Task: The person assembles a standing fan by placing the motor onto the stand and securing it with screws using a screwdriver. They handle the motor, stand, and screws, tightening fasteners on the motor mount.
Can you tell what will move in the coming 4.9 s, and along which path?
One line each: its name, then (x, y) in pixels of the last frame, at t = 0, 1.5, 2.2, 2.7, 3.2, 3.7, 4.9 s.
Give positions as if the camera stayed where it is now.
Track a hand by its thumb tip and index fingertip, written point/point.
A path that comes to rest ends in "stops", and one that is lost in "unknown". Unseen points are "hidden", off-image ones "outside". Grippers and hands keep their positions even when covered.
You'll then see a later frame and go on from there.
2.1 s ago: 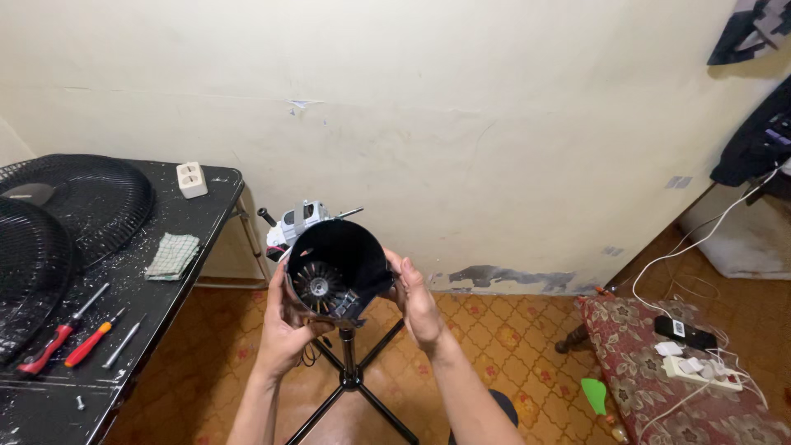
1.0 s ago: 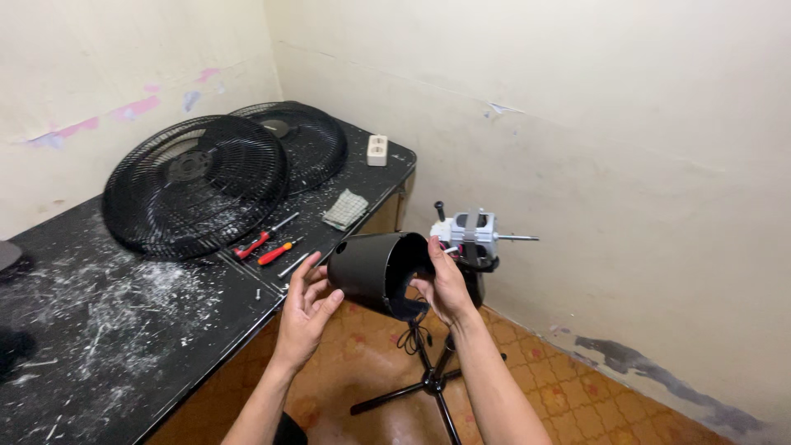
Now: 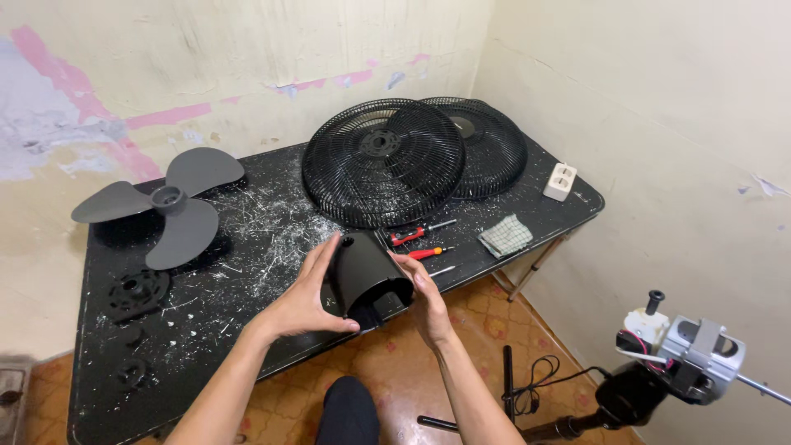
black plastic motor cover: (368, 278) (284, 275) (258, 240) (252, 224) (251, 223) (254, 221) (260, 228)
left hand: (355, 330)/(336, 231) (281, 311)/(267, 305) (254, 269)/(236, 264) (249, 253)/(231, 253) (248, 254)/(231, 255) (253, 253)/(235, 252) (272, 264)/(231, 247)
right hand: (417, 275)/(393, 256) (323, 320)/(327, 289) (319, 319)/(324, 288) (318, 319)/(324, 287) (319, 319)/(324, 287) (319, 320)/(324, 287) (402, 340)/(399, 323)

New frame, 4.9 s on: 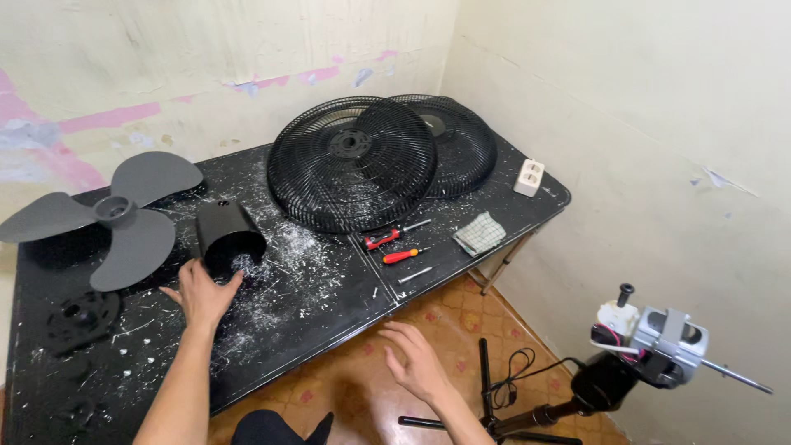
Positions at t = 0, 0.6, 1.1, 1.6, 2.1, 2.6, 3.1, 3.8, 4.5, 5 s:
black plastic motor cover: (230, 239) (253, 249) stops
fan stand with exposed motor: (649, 352) (649, 352) (639, 342) (639, 344) (637, 338) (632, 333) (658, 341) (668, 342) (659, 344) (649, 343)
left hand: (243, 274)/(196, 257) (304, 306)/(273, 280) (380, 299)/(378, 286) (382, 285)/(381, 278) (387, 279)/(381, 271) (504, 329)/(509, 316) (725, 390)/(663, 302) (703, 380)/(685, 310) (641, 403)/(584, 336) (651, 400)/(631, 372)
right hand: (387, 350)/(384, 332) (592, 413)/(593, 405) (615, 374)/(679, 362) (616, 376)/(646, 363) (616, 372)/(639, 359) (606, 375)/(631, 360) (609, 383)/(638, 357) (610, 379)/(653, 358) (773, 351)/(782, 331) (690, 330)/(711, 297)

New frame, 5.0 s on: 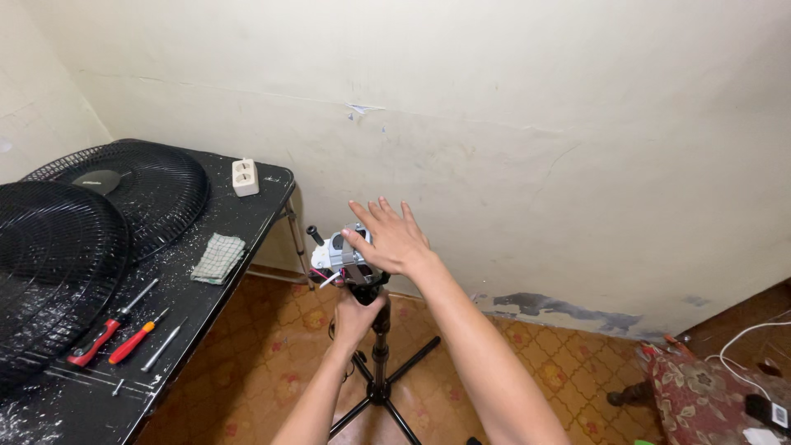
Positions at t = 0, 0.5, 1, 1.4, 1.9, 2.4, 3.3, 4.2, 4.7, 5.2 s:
fan stand with exposed motor: (351, 257) (359, 250) (371, 254) (367, 254) (372, 253) (376, 253) (326, 269) (327, 276) (322, 280) (315, 298)
left hand: (387, 292)/(370, 281) (382, 286)/(372, 281) (381, 285)/(363, 271) (377, 301)/(369, 284) (373, 300)/(373, 275) (381, 298)/(375, 272) (332, 318)/(308, 299) (83, 357)/(58, 346) (86, 353)/(64, 348) (92, 355)/(71, 353)
right hand: (344, 235)/(353, 200) (375, 226)/(378, 228) (396, 230)/(394, 233) (389, 232)/(386, 223) (417, 295)/(416, 279) (350, 322)/(395, 288) (323, 339)/(328, 304) (308, 346)/(312, 318) (310, 349)/(313, 325) (317, 365)/(321, 318)

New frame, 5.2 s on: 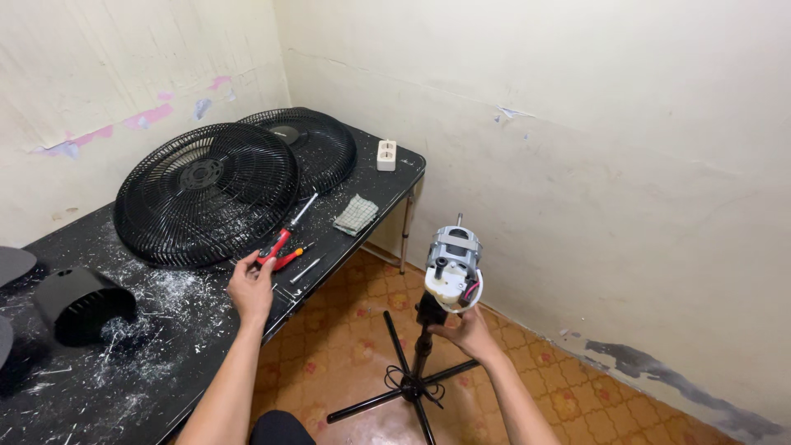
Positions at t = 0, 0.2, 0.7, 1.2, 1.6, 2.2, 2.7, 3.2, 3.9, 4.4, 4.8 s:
fan stand with exposed motor: (452, 267) (444, 267) (444, 267) (444, 267) (434, 264) (445, 210) (436, 203) (397, 203) (395, 199) (402, 206) (416, 202)
red and black screwdriver: (283, 236) (318, 229) (437, 220) (512, 242) (529, 267) (527, 301) (514, 307) (439, 262) (426, 252) (457, 270) (469, 273)
left hand: (271, 259)/(258, 253) (303, 258)/(292, 248) (421, 268)/(404, 250) (467, 314)/(448, 295) (458, 304)/(412, 284) (464, 253)/(436, 232) (451, 242)/(422, 218) (418, 240)/(406, 230) (414, 235)/(401, 220) (409, 254)/(411, 233) (429, 244)/(421, 221)
right hand: (429, 329)/(442, 290) (443, 331)/(476, 278) (494, 271)/(490, 257) (511, 250)/(513, 222) (531, 274)/(551, 240) (528, 307)/(537, 277) (516, 316)/(520, 287) (449, 282)/(441, 253) (433, 272)/(427, 242) (466, 283)/(462, 258) (477, 289)/(473, 263)

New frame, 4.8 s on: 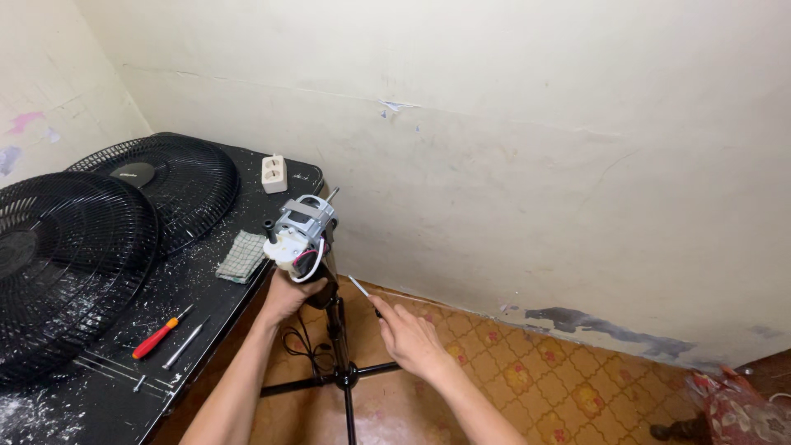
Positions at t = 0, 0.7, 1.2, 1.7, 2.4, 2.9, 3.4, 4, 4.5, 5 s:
fan stand with exposed motor: (300, 235) (288, 233) (290, 252) (274, 254) (275, 257) (276, 260) (283, 259) (294, 268) (298, 262) (289, 256)
red and black screwdriver: (374, 304) (390, 325) (367, 347) (351, 348) (353, 349) (357, 349) (351, 345) (392, 351) (415, 358) (442, 370)
left hand: (325, 282)/(312, 256) (322, 271)/(291, 250) (315, 292)/(305, 279) (306, 285)/(297, 277) (307, 289)/(298, 279) (307, 292)/(299, 283) (308, 295)/(302, 288) (312, 313)/(310, 294) (315, 293)/(303, 274) (324, 267)/(272, 286)
right hand: (383, 324)/(374, 295) (400, 345)/(391, 318) (375, 366)/(368, 341) (360, 366)/(351, 342) (364, 370)/(353, 344) (364, 362)/(346, 338) (356, 361)/(346, 335) (390, 362)/(389, 330) (412, 368)/(412, 333) (439, 380)/(441, 344)

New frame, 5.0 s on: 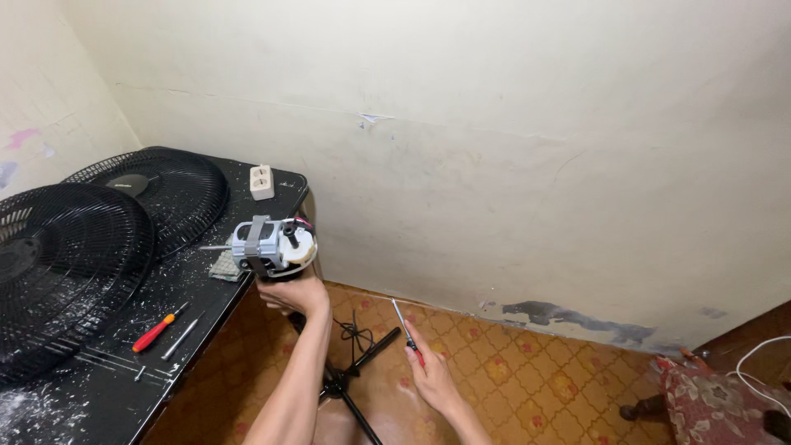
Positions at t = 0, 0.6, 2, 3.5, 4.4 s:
fan stand with exposed motor: (272, 248) (296, 242) (291, 234) (297, 236) (295, 240)
red and black screwdriver: (410, 342) (413, 337) (343, 280) (340, 278) (358, 301)
left hand: (304, 258)/(257, 276) (327, 279)/(308, 266) (321, 272)/(312, 261) (326, 272)/(318, 260) (323, 274)/(310, 262)
right hand: (408, 351)/(409, 320) (411, 350)/(414, 314) (354, 298)/(344, 275) (348, 299)/(337, 272) (359, 312)/(353, 285)

